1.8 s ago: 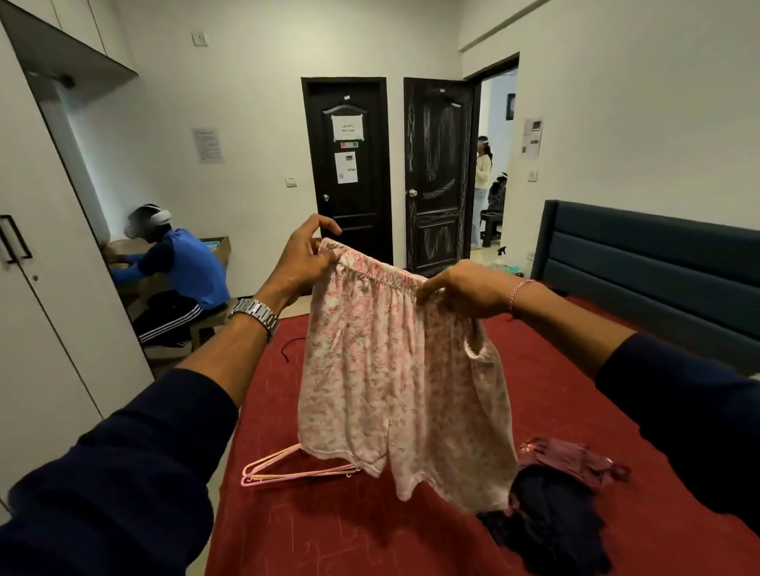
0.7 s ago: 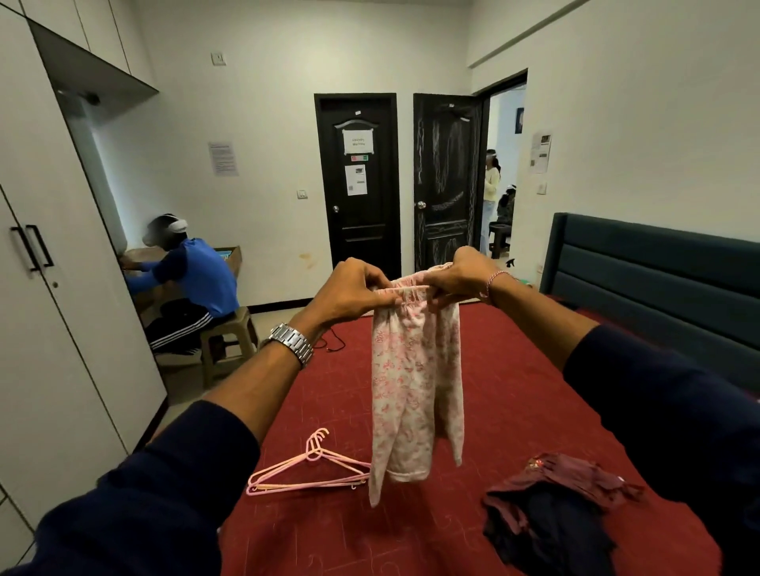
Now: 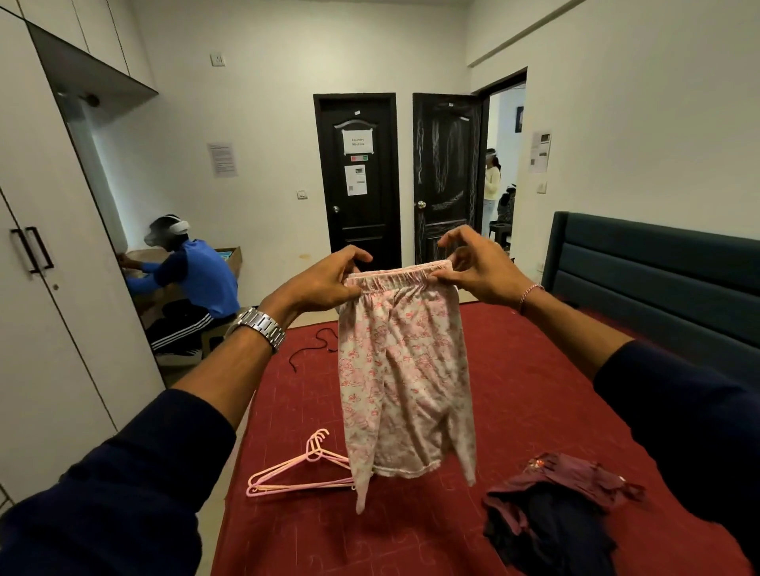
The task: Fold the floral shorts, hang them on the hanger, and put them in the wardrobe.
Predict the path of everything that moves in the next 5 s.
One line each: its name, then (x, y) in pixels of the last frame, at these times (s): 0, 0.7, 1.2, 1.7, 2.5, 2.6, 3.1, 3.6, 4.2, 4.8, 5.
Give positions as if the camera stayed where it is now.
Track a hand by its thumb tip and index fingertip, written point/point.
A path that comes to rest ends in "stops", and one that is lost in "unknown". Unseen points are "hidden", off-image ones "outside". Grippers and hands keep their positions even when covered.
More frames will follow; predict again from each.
pink floral shorts: (404, 368) (364, 390) (373, 371) (376, 433) outside outside outside outside stops
pink plastic hanger: (309, 472) (309, 472) (309, 472) (309, 472) (309, 472) (309, 472) (309, 472) (309, 472) (312, 475) (307, 494) (305, 493)
peach plastic hanger: (309, 468) (309, 468) (309, 468) (309, 468) (309, 468) (309, 468) (309, 468) (309, 468) (309, 468) (292, 490) (289, 487)
peach plastic hanger: (315, 470) (315, 470) (315, 470) (315, 470) (315, 470) (315, 470) (315, 470) (315, 470) (315, 470) (311, 493) (308, 488)
left hand: (367, 289)/(370, 261) (383, 299)/(360, 285) (359, 291)/(336, 277) (383, 349)/(373, 347) (415, 550)/(408, 553) outside outside (292, 573)/outside (301, 553)/(287, 538) (280, 514)/(274, 524) (271, 499)/(259, 485)
right hand: (431, 279)/(441, 251) (421, 287)/(425, 282) (406, 276)/(407, 265) (418, 346)/(422, 341) (413, 499)/(422, 496) (373, 544)/(381, 536) outside (294, 546)/(298, 536) (315, 495)/(317, 494) (319, 519)/(322, 513) (321, 521)/(319, 516)

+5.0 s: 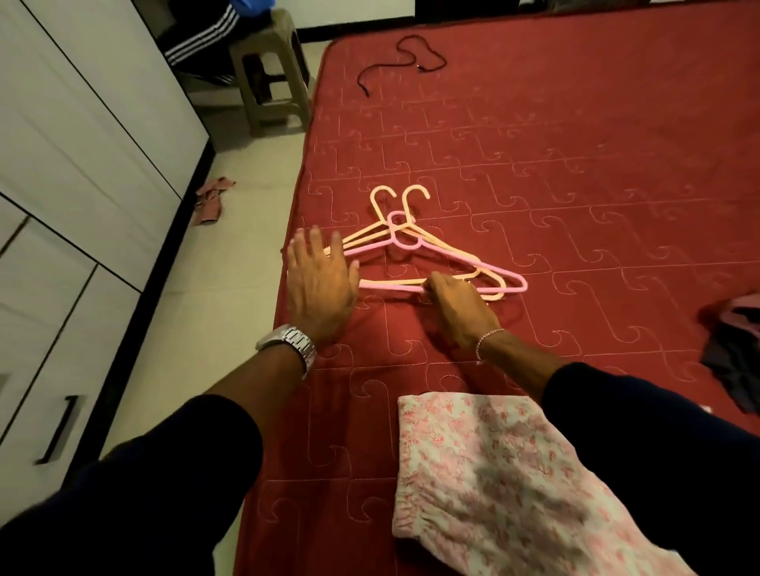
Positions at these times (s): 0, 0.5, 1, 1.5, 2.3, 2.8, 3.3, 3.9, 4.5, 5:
pink floral shorts: (522, 487) (522, 487) (522, 487) (522, 487) (581, 534) (553, 514) (626, 526) (616, 502) (630, 526) (618, 524)
pink plastic hanger: (406, 258) (387, 259) (365, 247) (370, 262) (395, 374) (411, 401) (479, 404) (509, 455) (497, 455) (436, 445)
peach plastic hanger: (382, 245) (360, 260) (356, 271) stops
peach plastic hanger: (412, 252) (387, 265) stops
left hand: (352, 259)/(330, 235) (340, 263)/(328, 269) (311, 264)/(313, 271) (322, 303)/(326, 313) (356, 455)/(363, 464) (398, 498)/(405, 505) (482, 496)/(489, 512) (449, 455)/(436, 473) (462, 456)/(447, 461) (392, 434)/(390, 445)
right hand: (431, 300)/(429, 294) (438, 290)/(426, 281) (436, 301)/(443, 279) (435, 308)/(439, 278) (431, 424)/(442, 428) (411, 415)/(416, 383) (457, 429)/(474, 403) (518, 432)/(530, 442) (508, 443)/(516, 444) (452, 436)/(458, 428)

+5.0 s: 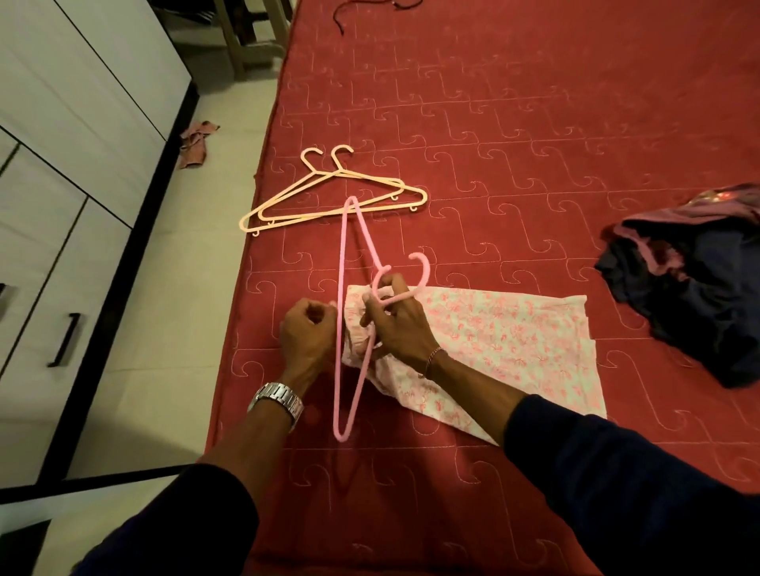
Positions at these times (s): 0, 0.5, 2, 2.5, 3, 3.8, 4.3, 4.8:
pink floral shorts: (481, 350) (480, 386) (499, 392) (502, 371) (535, 371) (585, 393) hidden hidden
pink plastic hanger: (366, 315) (440, 326) (405, 328) (419, 328) (451, 324) (507, 298) (559, 96) hidden
left hand: (331, 305)/(329, 313) (369, 336)/(359, 338) (407, 300)/(421, 324) (411, 305)/(425, 315) (442, 300)/(453, 308) (508, 274)/(522, 287) (608, 34)/(608, 126) unknown
right hand: (369, 294)/(376, 291) (445, 296)/(446, 288) (434, 318)/(453, 342) (498, 319)/(506, 337) (578, 345)/(579, 354) (575, 250)/(598, 194) (721, 41)/(742, 63) unknown

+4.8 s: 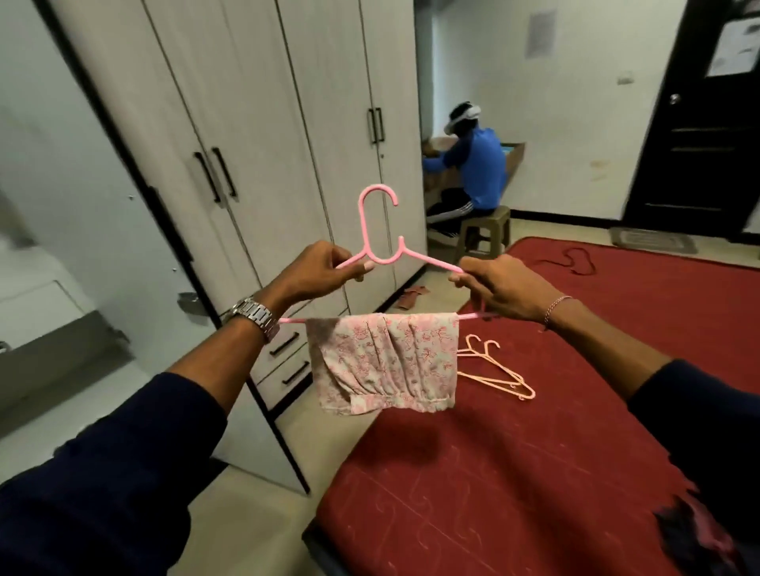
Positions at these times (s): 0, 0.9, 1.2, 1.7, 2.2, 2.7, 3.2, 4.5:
pink floral shorts: (385, 361) outside outside outside outside outside outside outside
pink plastic hanger: (382, 276) outside outside outside outside outside outside outside
left hand: (372, 263)/(363, 280) outside outside outside outside outside outside outside
right hand: (451, 273)/(464, 283) (23, 173)/(2, 144) outside outside outside outside outside outside

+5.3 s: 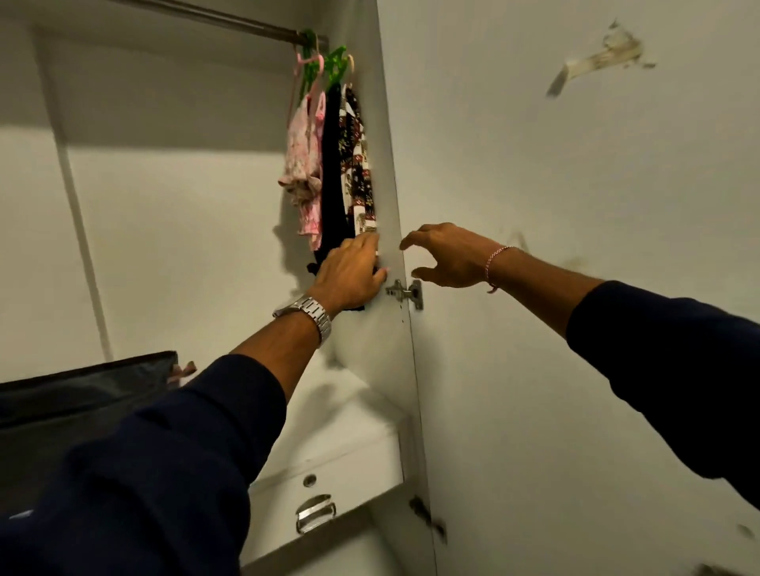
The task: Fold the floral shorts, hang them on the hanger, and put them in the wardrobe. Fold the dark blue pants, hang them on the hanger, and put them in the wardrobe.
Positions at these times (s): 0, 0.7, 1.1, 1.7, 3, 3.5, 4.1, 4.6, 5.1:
left hand: (388, 267)/(376, 233) outside unknown
right hand: (414, 272)/(403, 242) outside unknown

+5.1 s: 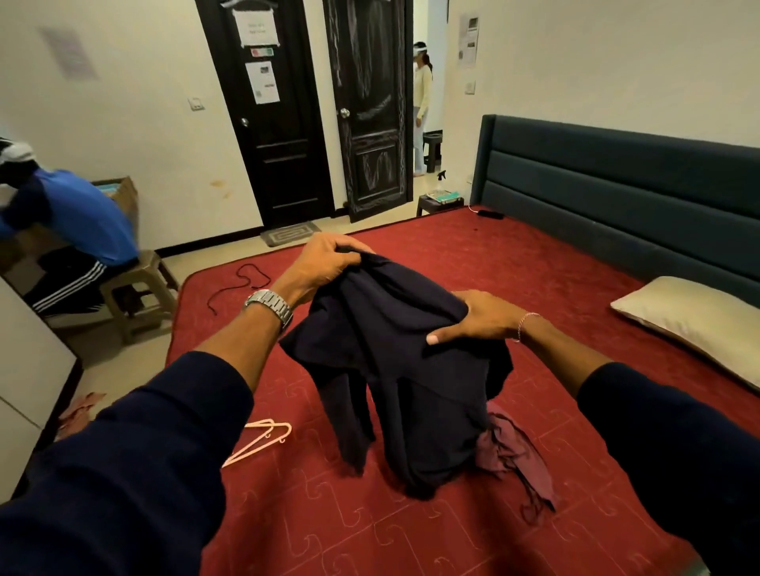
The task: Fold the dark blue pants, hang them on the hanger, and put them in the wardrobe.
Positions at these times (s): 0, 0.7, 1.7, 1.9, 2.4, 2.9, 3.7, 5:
dark blue pants: (404, 356) (318, 370) (162, 443) (48, 474) (98, 411) (163, 386) (255, 306) (231, 63)
left hand: (353, 265)/(374, 256) (209, 248)/(200, 259) (231, 278)/(233, 268) (221, 216)/(218, 222) (161, 232)/(106, 161) (142, 263)/(177, 238) (44, 47)/(60, 62) outside
right hand: (430, 341)/(436, 323) (375, 296)/(409, 295) (235, 234)/(268, 199) (203, 240)/(233, 196) outside outside (437, 13)/outside outside

